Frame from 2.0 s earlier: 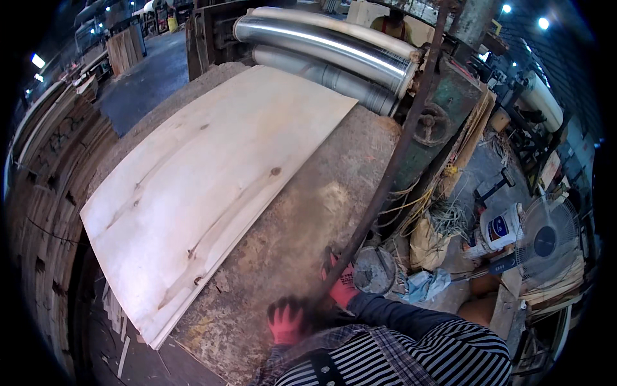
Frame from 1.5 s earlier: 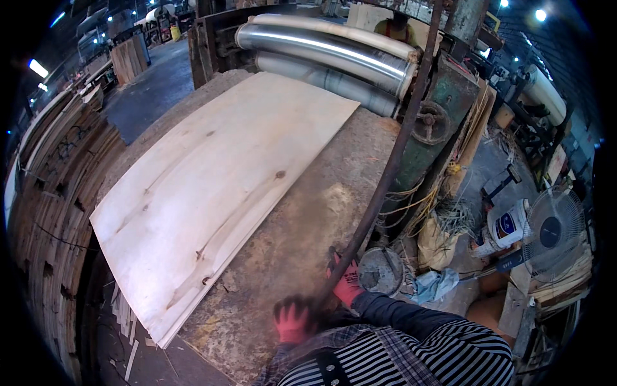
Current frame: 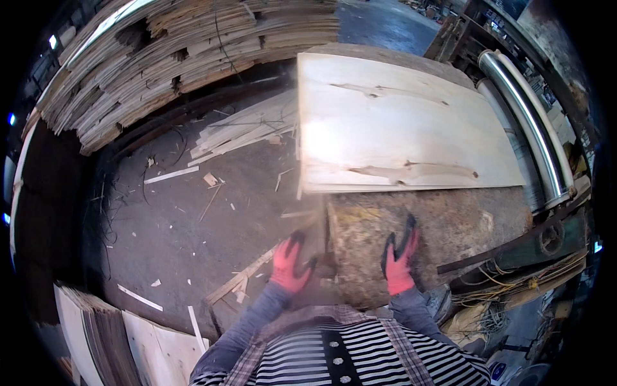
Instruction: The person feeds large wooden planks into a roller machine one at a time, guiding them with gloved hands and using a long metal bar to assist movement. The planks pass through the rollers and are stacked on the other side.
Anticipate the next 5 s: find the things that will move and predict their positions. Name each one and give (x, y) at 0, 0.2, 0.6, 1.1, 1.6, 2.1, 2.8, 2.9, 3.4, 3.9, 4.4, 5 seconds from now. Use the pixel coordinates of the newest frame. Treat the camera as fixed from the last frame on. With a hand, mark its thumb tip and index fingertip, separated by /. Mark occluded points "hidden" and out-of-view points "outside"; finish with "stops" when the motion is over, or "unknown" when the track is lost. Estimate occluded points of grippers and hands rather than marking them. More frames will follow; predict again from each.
large pale wood veneer sheet: (403, 128) (403, 128) (403, 128) (410, 150) (414, 152) (419, 163) (421, 169) stops
left hand: (308, 267)/(298, 239) (240, 252)/(226, 228) (207, 206)/(199, 185) (207, 132)/(206, 119) (270, 74)/(276, 65) (316, 71)/(327, 60) (330, 75)/(337, 66) stops
right hand: (388, 246)/(413, 226) (336, 224)/(356, 201) (316, 158)/(342, 139) (306, 147)/(330, 135) (288, 126)/(311, 123) (293, 134)/(312, 123) (320, 159)/(340, 153) (319, 162)/(341, 158) (319, 166)/(344, 169) stops

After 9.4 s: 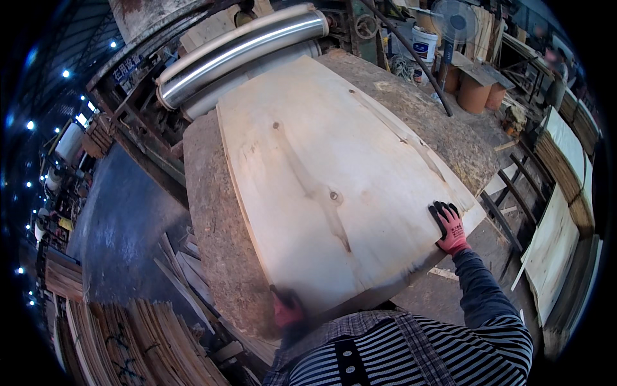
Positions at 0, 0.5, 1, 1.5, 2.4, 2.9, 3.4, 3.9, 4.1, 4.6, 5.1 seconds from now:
large pale wood veneer sheet: (330, 172) (330, 172) (334, 172) (356, 172) (337, 173) (342, 168) stops
left hand: (292, 296)/(270, 288) (293, 296)/(271, 288) (293, 294)/(273, 287) (282, 281)/(265, 276) (288, 294)/(267, 289) stops

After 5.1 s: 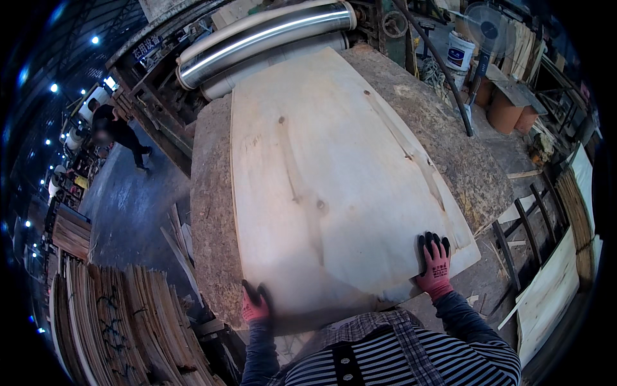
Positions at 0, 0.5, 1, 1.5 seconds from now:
large pale wood veneer sheet: (333, 176) (327, 176) (324, 174) (321, 179)

